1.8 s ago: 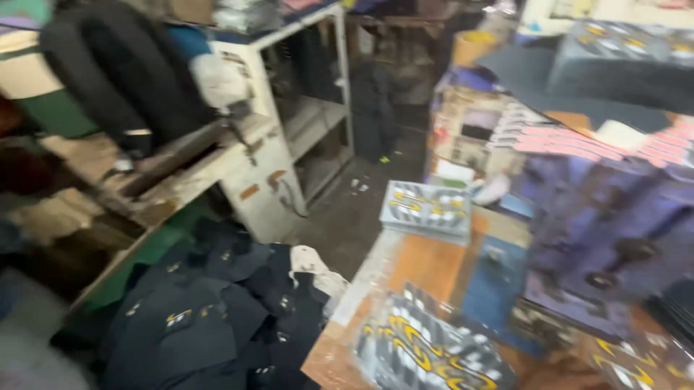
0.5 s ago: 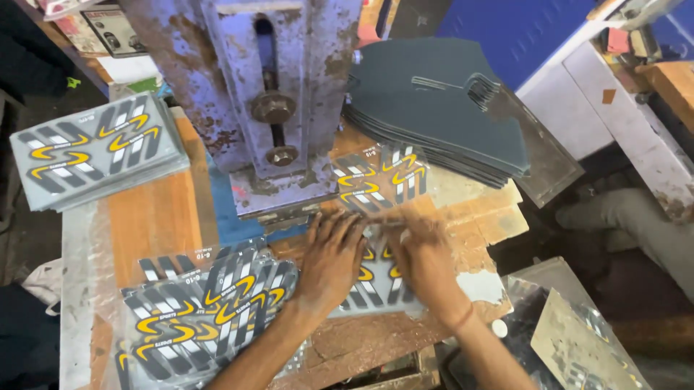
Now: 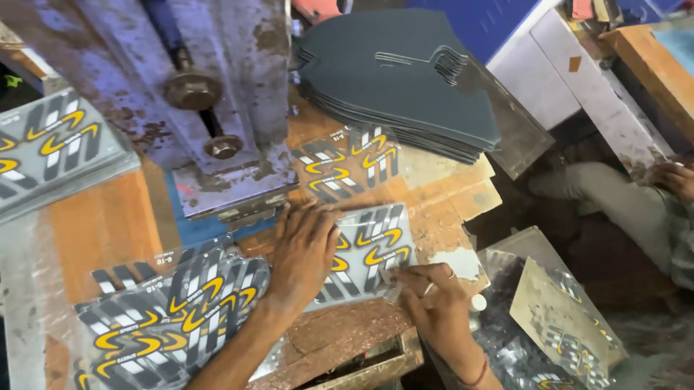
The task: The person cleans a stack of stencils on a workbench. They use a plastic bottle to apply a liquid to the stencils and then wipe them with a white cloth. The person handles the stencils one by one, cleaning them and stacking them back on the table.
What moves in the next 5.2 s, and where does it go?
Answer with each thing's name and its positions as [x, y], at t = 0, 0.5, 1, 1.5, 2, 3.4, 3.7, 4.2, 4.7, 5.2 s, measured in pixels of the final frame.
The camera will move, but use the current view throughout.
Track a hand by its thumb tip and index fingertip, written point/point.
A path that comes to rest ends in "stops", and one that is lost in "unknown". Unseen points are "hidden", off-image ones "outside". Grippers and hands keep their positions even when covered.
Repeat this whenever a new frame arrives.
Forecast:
dirty white cloth: [397, 284] [454, 238] [400, 255] [364, 208] [398, 266] [373, 196] [395, 281] [451, 244] [455, 273] [355, 249]
clear stencil with black and yellow print: [356, 256] [356, 260] [168, 329] [168, 329] [168, 329] hidden hidden hidden hidden hidden
clear stencil with black and yellow print: hidden hidden hidden hidden hidden [349, 255] [349, 255] [349, 255] [345, 263] [165, 316]
left hand: [338, 231]/[338, 215] [337, 241]/[336, 233] [308, 254]/[304, 218] [330, 235]/[330, 211] [333, 232]/[336, 214] [331, 236]/[330, 208] [332, 234]/[332, 207] [332, 229]/[329, 204] [303, 268]/[318, 247] [322, 243]/[322, 211]
right hand: [412, 284]/[402, 271] [463, 243]/[464, 227] [408, 260]/[401, 236] [365, 215]/[368, 213] [406, 272]/[401, 258] [377, 200]/[380, 199] [409, 276]/[402, 272] [461, 249]/[461, 229] [462, 279]/[464, 258] [366, 257]/[352, 237]

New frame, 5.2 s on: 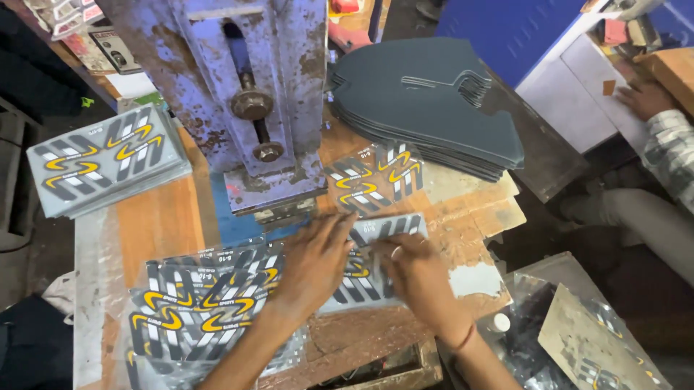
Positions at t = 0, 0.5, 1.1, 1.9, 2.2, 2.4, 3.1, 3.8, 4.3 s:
dirty white cloth: [380, 253] [413, 210] [439, 239] [425, 267] [374, 255] [386, 213] [432, 236] [433, 266] [385, 245]
clear stencil with black and yellow print: [369, 263] [369, 263] [369, 263] [222, 310] [203, 309] [203, 309] [203, 309] hidden hidden
clear stencil with black and yellow print: hidden hidden hidden [371, 263] [371, 263] [371, 263] [371, 263] [252, 308] [210, 300]
left hand: [349, 246]/[350, 216] [357, 241]/[360, 217] [356, 239]/[360, 220] [264, 284]/[270, 246] [354, 246]/[349, 213] [357, 247]/[351, 217] [353, 244]/[356, 228] [253, 282]/[264, 258] [355, 249]/[357, 211]
right hand: [390, 262]/[377, 242] [419, 222]/[418, 209] [447, 245]/[444, 233] [437, 274]/[430, 248] [378, 262]/[370, 248] [390, 220]/[393, 218] [443, 242]/[439, 229] [447, 275]/[444, 254] [402, 258]/[395, 247]

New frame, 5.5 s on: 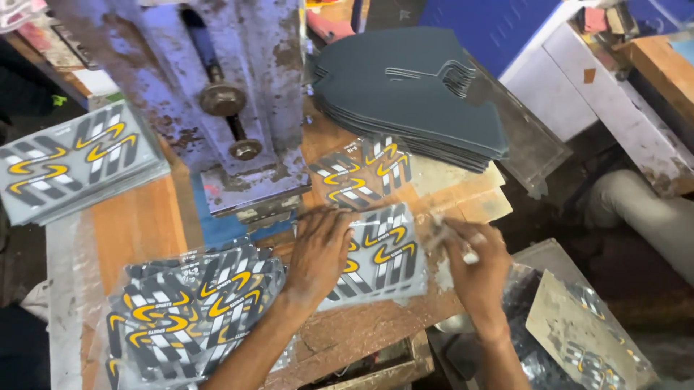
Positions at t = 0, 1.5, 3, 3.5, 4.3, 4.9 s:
dirty white cloth: [440, 231] [435, 254] [460, 249] [432, 256] [363, 218] [409, 248]
left hand: [351, 232]/[353, 215] [346, 236]/[343, 211] [354, 212]/[376, 191] [330, 243]/[332, 207] [339, 238]/[347, 211] [347, 233]/[350, 220]
right hand: [446, 234]/[447, 220] [432, 251]/[432, 238] [455, 274]/[462, 266] [456, 267]/[459, 252] [375, 228]/[362, 217] [419, 247]/[419, 245]

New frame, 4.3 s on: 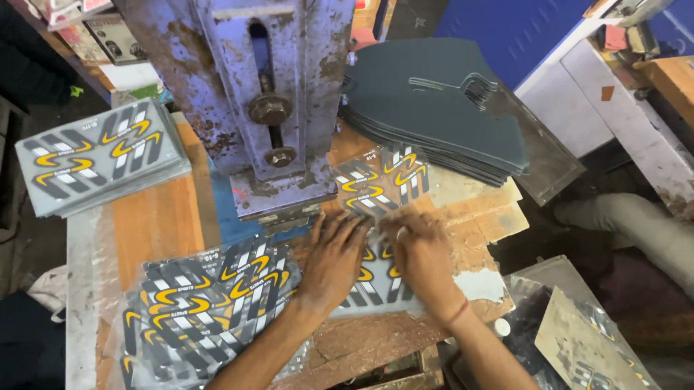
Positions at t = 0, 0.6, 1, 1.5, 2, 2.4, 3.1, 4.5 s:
dirty white cloth: [385, 230] [428, 263] [479, 278] [474, 302] [481, 308] [483, 308] [385, 270] [490, 285]
clear stencil with black and yellow print: [374, 271] [374, 271] [374, 271] [374, 271] [381, 273] [378, 311] [215, 310] [215, 310]
clear stencil with black and yellow print: hidden hidden hidden hidden hidden hidden [376, 270] [394, 262]
left hand: [358, 247]/[368, 221] [367, 244]/[371, 230] [367, 255]/[364, 249] [379, 257]/[376, 229] [370, 284]/[378, 276] [375, 310]/[377, 299] [365, 250]/[360, 220] [357, 257]/[359, 242]
right hand: [397, 241]/[384, 229] [438, 262]/[439, 260] [489, 282]/[489, 267] [482, 310]/[480, 292] [487, 310]/[489, 295] [489, 314]/[491, 299] [389, 282]/[380, 267] [495, 294]/[496, 281]

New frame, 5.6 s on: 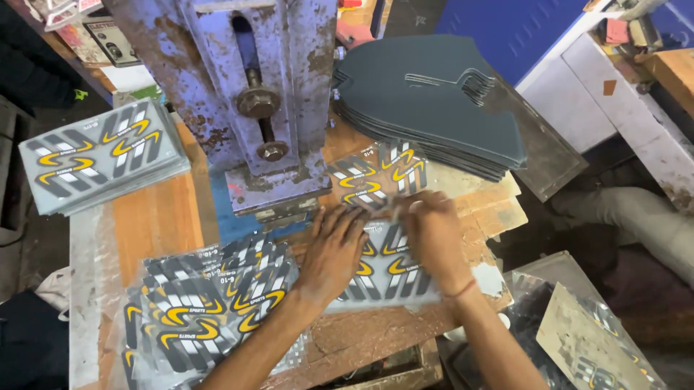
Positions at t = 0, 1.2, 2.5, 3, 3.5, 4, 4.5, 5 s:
dirty white cloth: [399, 210] [470, 286] [455, 273] [400, 252] [420, 302] [485, 261] [436, 271] [408, 221]
clear stencil with black and yellow print: hidden hidden [382, 264] [382, 264] [382, 264] [389, 266] [214, 318] [214, 318]
left hand: [366, 239]/[366, 216] [378, 251]/[370, 218] [340, 272]/[339, 231] [368, 250]/[372, 217] [373, 243]/[373, 223] [374, 244]/[372, 234] [341, 261]/[339, 224] [366, 248]/[364, 223]
right hand: [408, 216]/[400, 206] [485, 295]/[482, 278] [458, 276]/[454, 254] [404, 263]/[391, 256] [431, 301]/[427, 290] [493, 269]/[492, 255] [437, 277]/[431, 257] [410, 228]/[401, 219]

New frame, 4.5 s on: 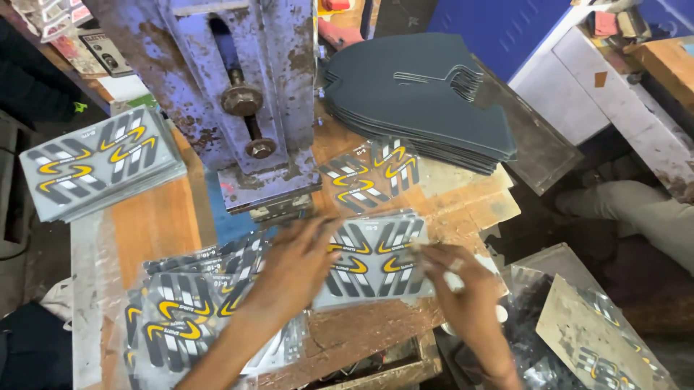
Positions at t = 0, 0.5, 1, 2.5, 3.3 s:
dirty white cloth: [427, 262] [399, 214] [419, 252] [488, 267] [453, 233]
left hand: [334, 256]/[332, 220] [360, 243]/[356, 218] [354, 245]/[357, 231] [338, 300]/[347, 279] [163, 284]/[118, 253]
right hand: [429, 268]/[423, 249] [402, 221]/[392, 213] [422, 264]/[417, 256] [491, 282]/[488, 263] [314, 363]/[319, 308]

